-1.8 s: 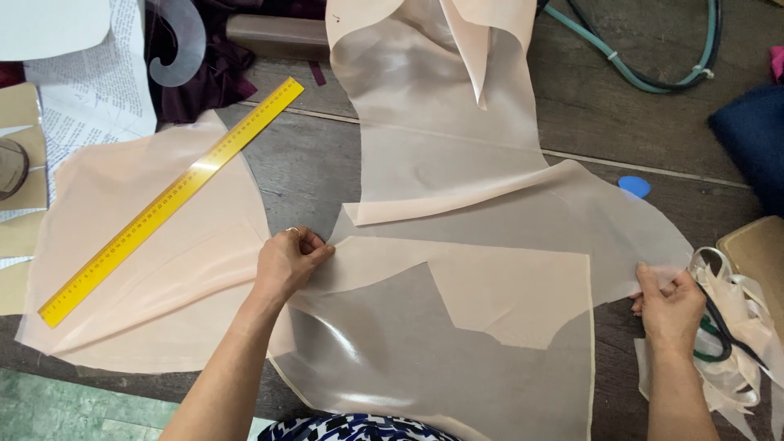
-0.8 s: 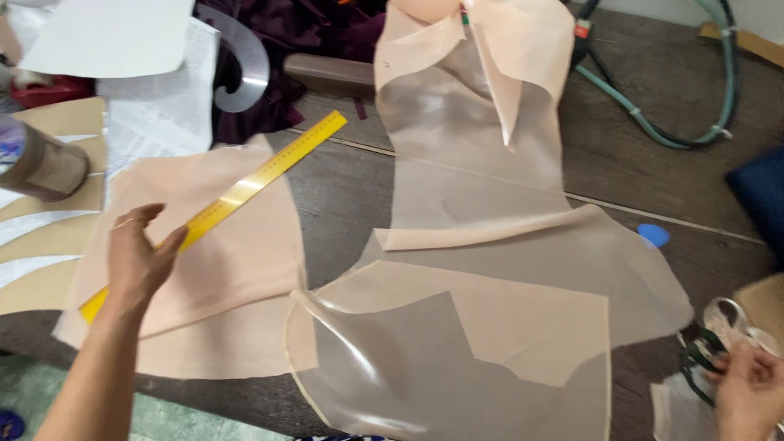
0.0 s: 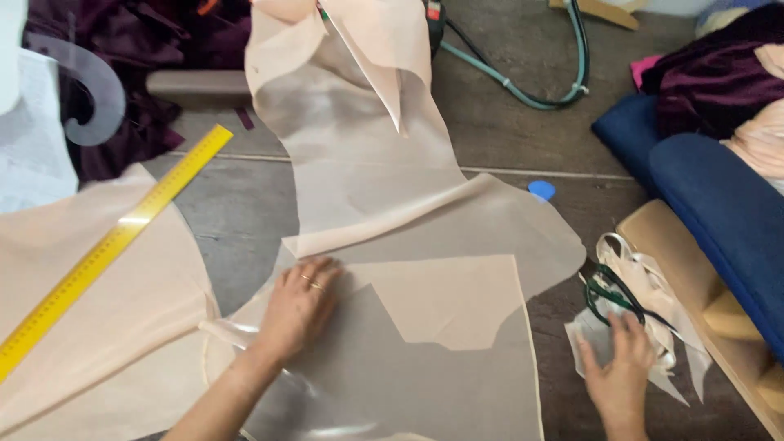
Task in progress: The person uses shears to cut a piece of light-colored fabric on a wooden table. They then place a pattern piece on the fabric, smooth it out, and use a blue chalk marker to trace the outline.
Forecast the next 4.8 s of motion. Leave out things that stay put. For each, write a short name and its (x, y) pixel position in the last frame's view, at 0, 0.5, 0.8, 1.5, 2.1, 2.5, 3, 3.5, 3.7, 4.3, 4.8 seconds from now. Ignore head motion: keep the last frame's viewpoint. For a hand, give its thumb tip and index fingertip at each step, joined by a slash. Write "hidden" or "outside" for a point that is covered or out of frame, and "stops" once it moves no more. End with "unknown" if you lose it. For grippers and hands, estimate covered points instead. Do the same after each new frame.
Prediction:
sheer peach fabric panel: (92, 288) (92, 288) (92, 288) (92, 288) (87, 311) (84, 299) outside (280, 278) (337, 308) (331, 322) (323, 326)
long sheer peach fabric: (380, 178) (380, 178) (380, 178) (345, 148) (365, 168) stops
yellow ruler: (108, 255) (108, 255) (108, 255) (108, 255) (108, 255) (108, 255) (48, 235) stops
left hand: (333, 297)/(339, 266) (325, 294)/(323, 273) (324, 290)/(329, 270) (305, 297)/(306, 269) (105, 357)/(79, 341) (29, 334)/(16, 329) outside (376, 347)/(375, 347) (385, 376)/(380, 384) (327, 310)/(337, 303) (311, 313)/(313, 301)
right hand: (583, 343)/(610, 314) (424, 200)/(420, 181) (324, 107)/(319, 75) (272, 154)/(265, 153) (316, 202)/(311, 204) (331, 204)/(326, 207) (352, 202)/(344, 209) (407, 245)/(374, 263) (425, 256)/(390, 269) (451, 278)/(418, 283) (339, 362)/(333, 312)

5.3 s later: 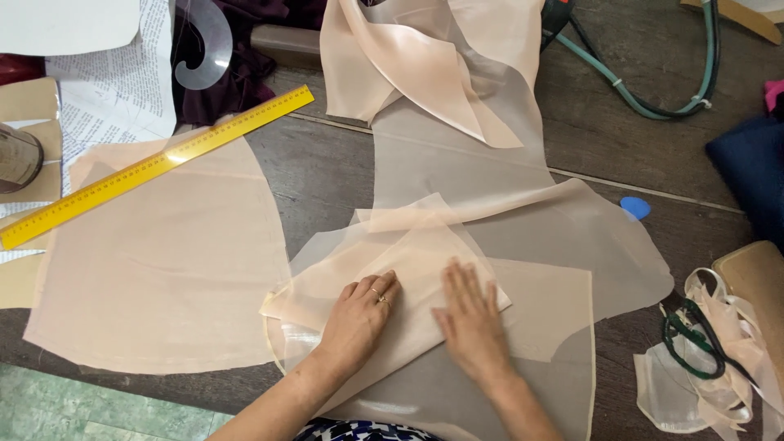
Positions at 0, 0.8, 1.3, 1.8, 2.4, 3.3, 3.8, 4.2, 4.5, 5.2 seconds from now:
sheer peach fabric panel: (392, 294) (386, 300) (380, 299) (384, 308) (512, 193) (478, 296) (476, 311) stops
left hand: (380, 307)/(395, 281) (459, 298)/(472, 271) (462, 292)/(476, 263) (471, 289)/(470, 278) (549, 51)/(547, 89) (382, 296)/(389, 308) (390, 324)/(395, 316) (372, 347)/(375, 324) (363, 311)/(356, 313) (382, 163)/(373, 159)
right hand: (433, 309)/(445, 268) (486, 291)/(491, 278) (491, 305)/(504, 280) (494, 293)/(506, 278) (562, 299)/(463, 288) (586, 366)/(583, 358) (585, 387)/(581, 387) (574, 418)/(576, 430) (568, 415)/(566, 415) (598, 219)/(606, 212)

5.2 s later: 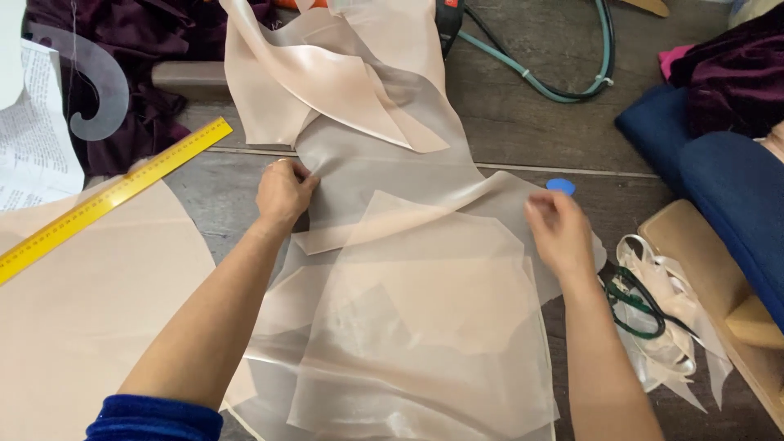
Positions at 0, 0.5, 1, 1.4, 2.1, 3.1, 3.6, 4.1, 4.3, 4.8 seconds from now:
long sheer peach fabric: (392, 165) (396, 160) (412, 157) (408, 171) stops
hemmed sheer sleeve piece: (386, 355) (386, 355) (386, 355) (386, 355) (389, 356) (390, 372) (389, 376) stops
left hand: (316, 182)/(306, 179) (322, 160)/(315, 161) (322, 136)/(318, 135) (281, 253)/(277, 244) outside outside (325, 417)/(312, 397) (318, 386)/(313, 390) (309, 370)/(289, 360) (313, 366)/(301, 377)
right hand: (527, 206)/(534, 198) (476, 166)/(477, 160) (505, 148)/(503, 137) (566, 256)/(565, 255) (551, 433)/(562, 422) (552, 424)/(557, 429) (554, 408)/(562, 403) stops

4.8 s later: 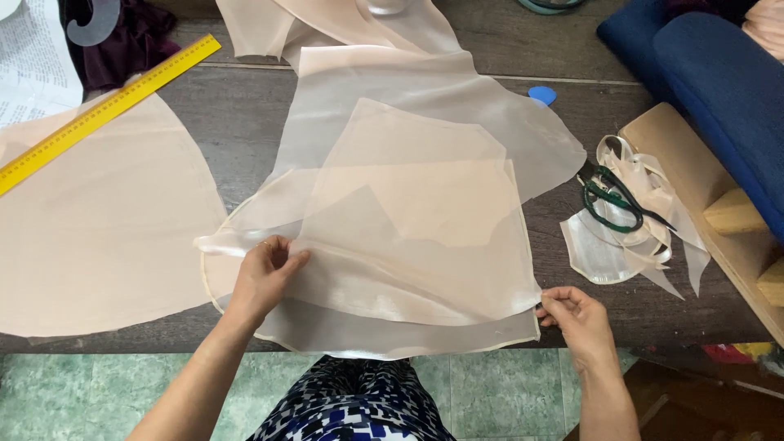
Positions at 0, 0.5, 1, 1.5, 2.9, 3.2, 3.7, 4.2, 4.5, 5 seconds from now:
sheer peach fabric panel: (414, 220) (413, 221) (408, 225) (401, 243) stops
green-handled shears: (609, 196) (609, 196) (609, 196) (609, 196) (609, 196) (609, 196) (609, 196) (596, 182) (595, 183) (591, 153)
bunch of fabric scraps: (631, 218) (631, 218) (631, 218) (631, 218) (631, 218) (631, 218) (631, 218) (631, 227) (632, 230) (614, 251)
left hand: (305, 253)/(294, 262) (314, 267)/(302, 248) (301, 271)/(303, 254) (301, 284)/(300, 270) (285, 279)/(278, 289) (290, 246)/(275, 223) (265, 260)/(260, 243) (268, 236)/(270, 220) (257, 219)/(257, 206) (226, 196)/(226, 187)
right hand: (543, 299)/(542, 298) (545, 296)/(557, 288) (534, 322)/(541, 316) (525, 331)/(532, 331) (544, 306)/(548, 313) (569, 191)/(572, 195) (615, 174)/(609, 158) (595, 198)/(613, 175) (612, 216)/(629, 204) (618, 203)/(638, 203)

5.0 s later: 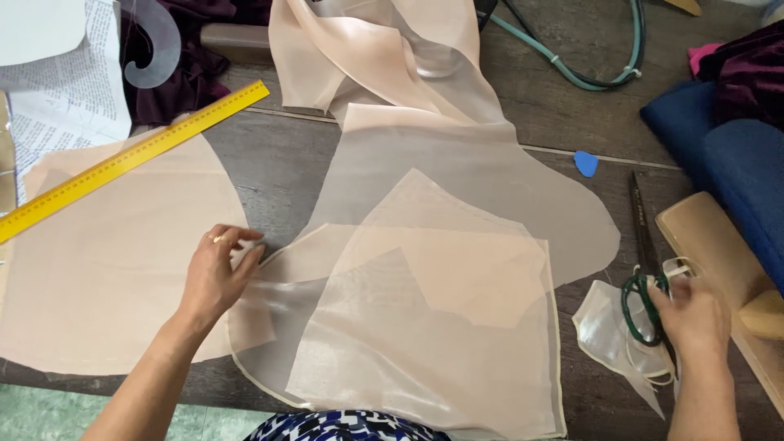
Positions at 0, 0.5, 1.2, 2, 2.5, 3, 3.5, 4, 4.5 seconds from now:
green-handled shears: (646, 272) (601, 236) stops
left hand: (259, 249)/(260, 238) (311, 254)/(306, 226) (354, 316)/(342, 266) (375, 336)/(372, 284) (375, 335)/(372, 284) (355, 320)/(352, 272) (280, 301)/(269, 265) (405, 328)/(406, 277) (406, 328)/(406, 277)
right hand: (651, 287)/(671, 288) (609, 220)/(623, 210) (600, 212)/(615, 212) (593, 206)/(607, 209) (610, 216)/(619, 218) stops

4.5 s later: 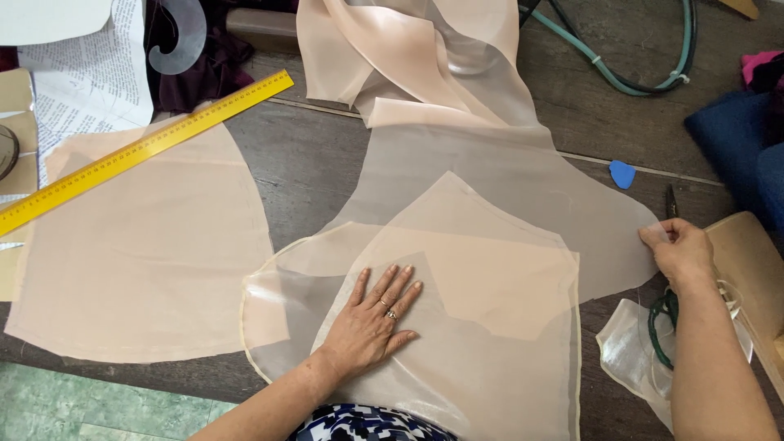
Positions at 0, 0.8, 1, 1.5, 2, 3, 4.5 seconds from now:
long sheer peach fabric: (463, 145) (463, 145) (463, 145) (462, 144) (463, 144) (469, 144) (479, 153)
left hand: (418, 335)/(421, 284) (382, 316)/(367, 263) (367, 326)/(354, 275) (292, 239)/(300, 230) (302, 239)/(306, 233) (302, 237)/(303, 240) (303, 237)/(303, 231)
right hand: (642, 231)/(651, 235) (637, 226)/(650, 229) (638, 225)/(649, 228) (636, 220)/(647, 227) (637, 221)/(645, 226) (648, 228)/(657, 230) (676, 227)/(687, 227)

